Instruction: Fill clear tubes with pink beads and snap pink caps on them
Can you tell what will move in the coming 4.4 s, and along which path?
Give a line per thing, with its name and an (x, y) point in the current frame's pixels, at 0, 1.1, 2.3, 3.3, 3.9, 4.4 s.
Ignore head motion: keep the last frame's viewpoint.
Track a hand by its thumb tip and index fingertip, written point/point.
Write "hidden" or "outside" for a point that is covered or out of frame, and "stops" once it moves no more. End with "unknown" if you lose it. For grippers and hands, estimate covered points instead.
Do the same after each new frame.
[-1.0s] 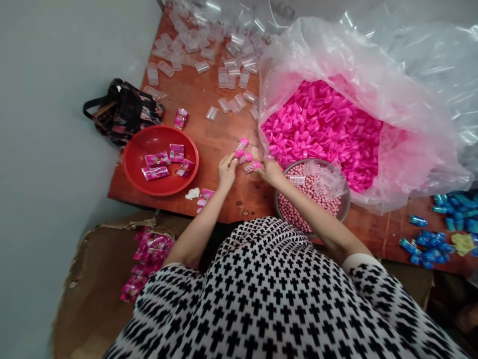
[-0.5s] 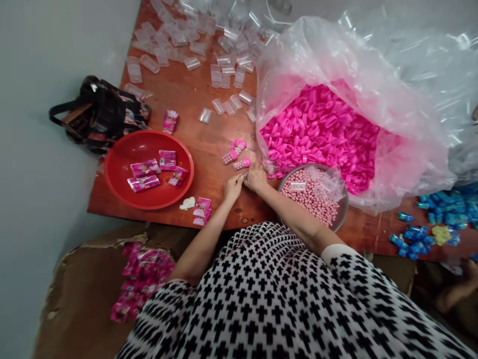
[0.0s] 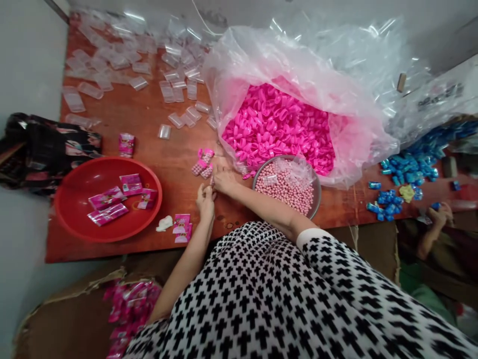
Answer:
clear plastic tube: hidden (285, 191) (264, 171) (268, 179) (284, 186) (286, 192)
left hand: (208, 190)/(210, 179) (287, 195)/(286, 186) (275, 175)/(266, 168) (283, 187)/(270, 168) (292, 195)/(287, 172) (296, 203)/(286, 172)
right hand: (215, 182)/(216, 168) (304, 190)/(301, 187) (284, 170)/(279, 166) (285, 167)/(289, 162) (296, 180)/(292, 182) (298, 203)/(295, 191)

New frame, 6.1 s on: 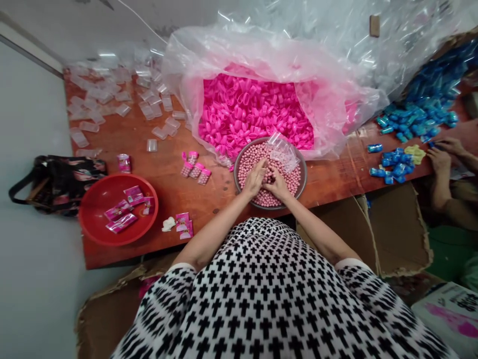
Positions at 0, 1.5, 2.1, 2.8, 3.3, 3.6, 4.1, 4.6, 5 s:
clear plastic tube: (267, 175) (267, 177) (263, 169) (261, 167) (262, 169) (266, 160) (271, 160) (274, 169) (270, 165)
pink cap: hidden hidden hidden hidden (302, 126) (298, 128) (275, 156) (279, 168) (273, 161)
left hand: (264, 169)/(268, 161) (267, 177)/(269, 174) (268, 163)/(269, 162) (265, 163)/(266, 160) (264, 164)/(264, 160) (271, 159)/(269, 154) (272, 162)/(273, 157) (274, 168)/(277, 163) (272, 167)/(274, 160)
right hand: (261, 184)/(266, 168) (271, 183)/(271, 180) (303, 133)/(300, 136) (303, 137)/(300, 135) (303, 127)/(299, 126) (300, 127)/(297, 121) (284, 153)/(290, 154) (281, 172)/(274, 167) (277, 165)/(270, 158)

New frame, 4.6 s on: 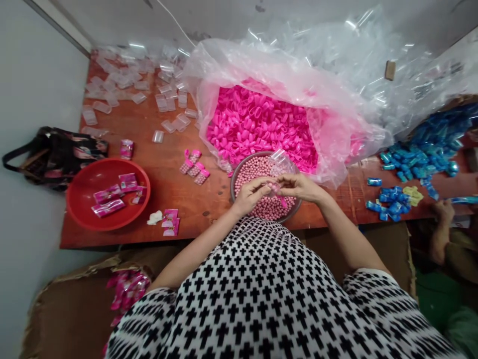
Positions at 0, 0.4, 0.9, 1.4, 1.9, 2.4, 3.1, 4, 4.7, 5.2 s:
clear plastic tube: (272, 187) (269, 183) (269, 188) (258, 182) (262, 194) (205, 175) (190, 174) stops
pink cap: (277, 187) (272, 180) (274, 186) (263, 180) (265, 192) (211, 172) (195, 174) stops
clear plastic tube: hidden hidden hidden hidden hidden hidden (262, 191) (266, 190) (263, 178) (266, 178)
left hand: (271, 188)/(275, 183) (270, 186)/(273, 180) (271, 192)/(275, 186) (256, 185)/(259, 178) (259, 196)/(264, 190) (205, 179)/(205, 173) (262, 191)/(262, 189) (267, 195)/(268, 192) (264, 179)/(265, 175) (270, 181)/(271, 175)
right hand: (278, 193)/(272, 186) (275, 186)/(269, 178) (274, 193)/(265, 185) (281, 186)/(275, 180) (262, 191)/(260, 194) (271, 177)/(271, 178) (267, 188)/(266, 188) (267, 199)/(264, 192) (299, 159)/(299, 157) (288, 168)/(286, 162)

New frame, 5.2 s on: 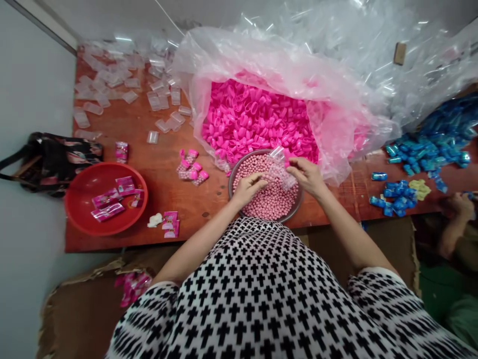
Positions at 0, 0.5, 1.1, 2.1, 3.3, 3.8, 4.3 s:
clear plastic tube: (265, 178) (270, 187) (265, 190) (223, 172) (213, 178) stops
pink cap: (288, 163) (273, 182) (270, 189) (226, 167) (212, 172) stops
clear plastic tube: hidden hidden hidden hidden (272, 186) (262, 188) (258, 182)
left hand: (269, 182)/(271, 175) (269, 194)/(271, 191) (266, 198)/(266, 200) (227, 175)/(226, 172) (273, 190)/(270, 188) (263, 192)/(261, 187) (261, 185)/(260, 180)
right hand: (288, 167)/(286, 161) (273, 195)/(273, 193) (265, 200)/(254, 183) (244, 194)/(249, 165) (279, 193)/(275, 183) (272, 200)/(272, 197) (303, 134)/(302, 134)

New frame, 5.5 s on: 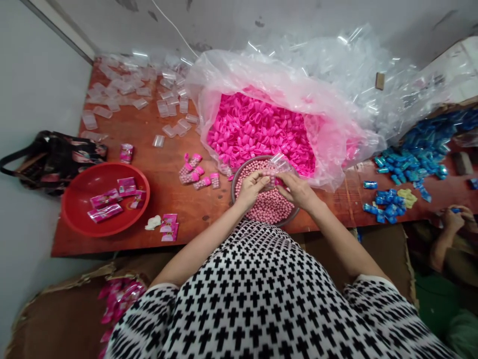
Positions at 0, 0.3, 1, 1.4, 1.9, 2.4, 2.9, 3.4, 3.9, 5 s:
clear plastic tube: (269, 179) (271, 181) (270, 186) (271, 190) (258, 203) (209, 173) (207, 168) stops
pink cap: (278, 181) (275, 176) (274, 182) (276, 189) (261, 199) (211, 167) (210, 163) stops
clear plastic tube: hidden hidden hidden hidden hidden hidden (267, 184) (265, 190) (255, 184) (270, 181)
left hand: (270, 178)/(270, 173) (272, 186)/(273, 177) (270, 186)/(272, 178) (270, 193)/(273, 187) (261, 199)/(265, 195) (223, 178)/(222, 170) (266, 187)/(268, 182) (264, 192)/(266, 187) (258, 183)/(258, 180) (269, 186)/(270, 180)
right hand: (279, 185)/(273, 175) (279, 182)/(274, 171) (279, 191)/(273, 176) (280, 188)/(272, 183) (260, 193)/(251, 194) (263, 179)/(261, 176) (270, 187)/(268, 178) (267, 197)/(269, 196) (302, 153)/(299, 152) (278, 181)/(276, 174)

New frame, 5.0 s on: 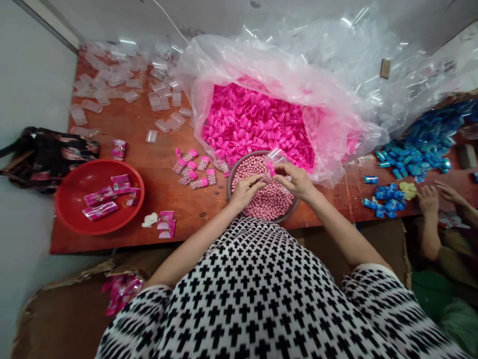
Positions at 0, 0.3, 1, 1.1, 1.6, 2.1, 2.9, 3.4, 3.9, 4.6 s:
clear plastic tube: (267, 177) (266, 184) (263, 187) (262, 186) (258, 183) (247, 187) (197, 180) stops
pink cap: (271, 170) (267, 178) (266, 183) (269, 193) (260, 177) (249, 182) (203, 177) stops
clear plastic tube: hidden hidden hidden hidden hidden hidden (272, 156) (272, 178) (270, 190) (276, 170)
left hand: (266, 184)/(267, 177) (265, 188)/(267, 182) (265, 192)/(264, 196) (265, 195)/(265, 199) (260, 186)/(258, 184) (253, 189)/(251, 188) (274, 164)/(273, 154) (267, 183)/(266, 185) (268, 199)/(270, 188) (272, 181)/(274, 172)
right hand: (275, 178)/(273, 171) (270, 188)/(271, 187) (265, 194)/(260, 179) (262, 200)/(252, 181) (253, 198)/(258, 168) (246, 196)/(245, 177) (275, 155)/(275, 148) (269, 182)/(271, 177) (267, 189)/(270, 198) (275, 172)/(278, 179)

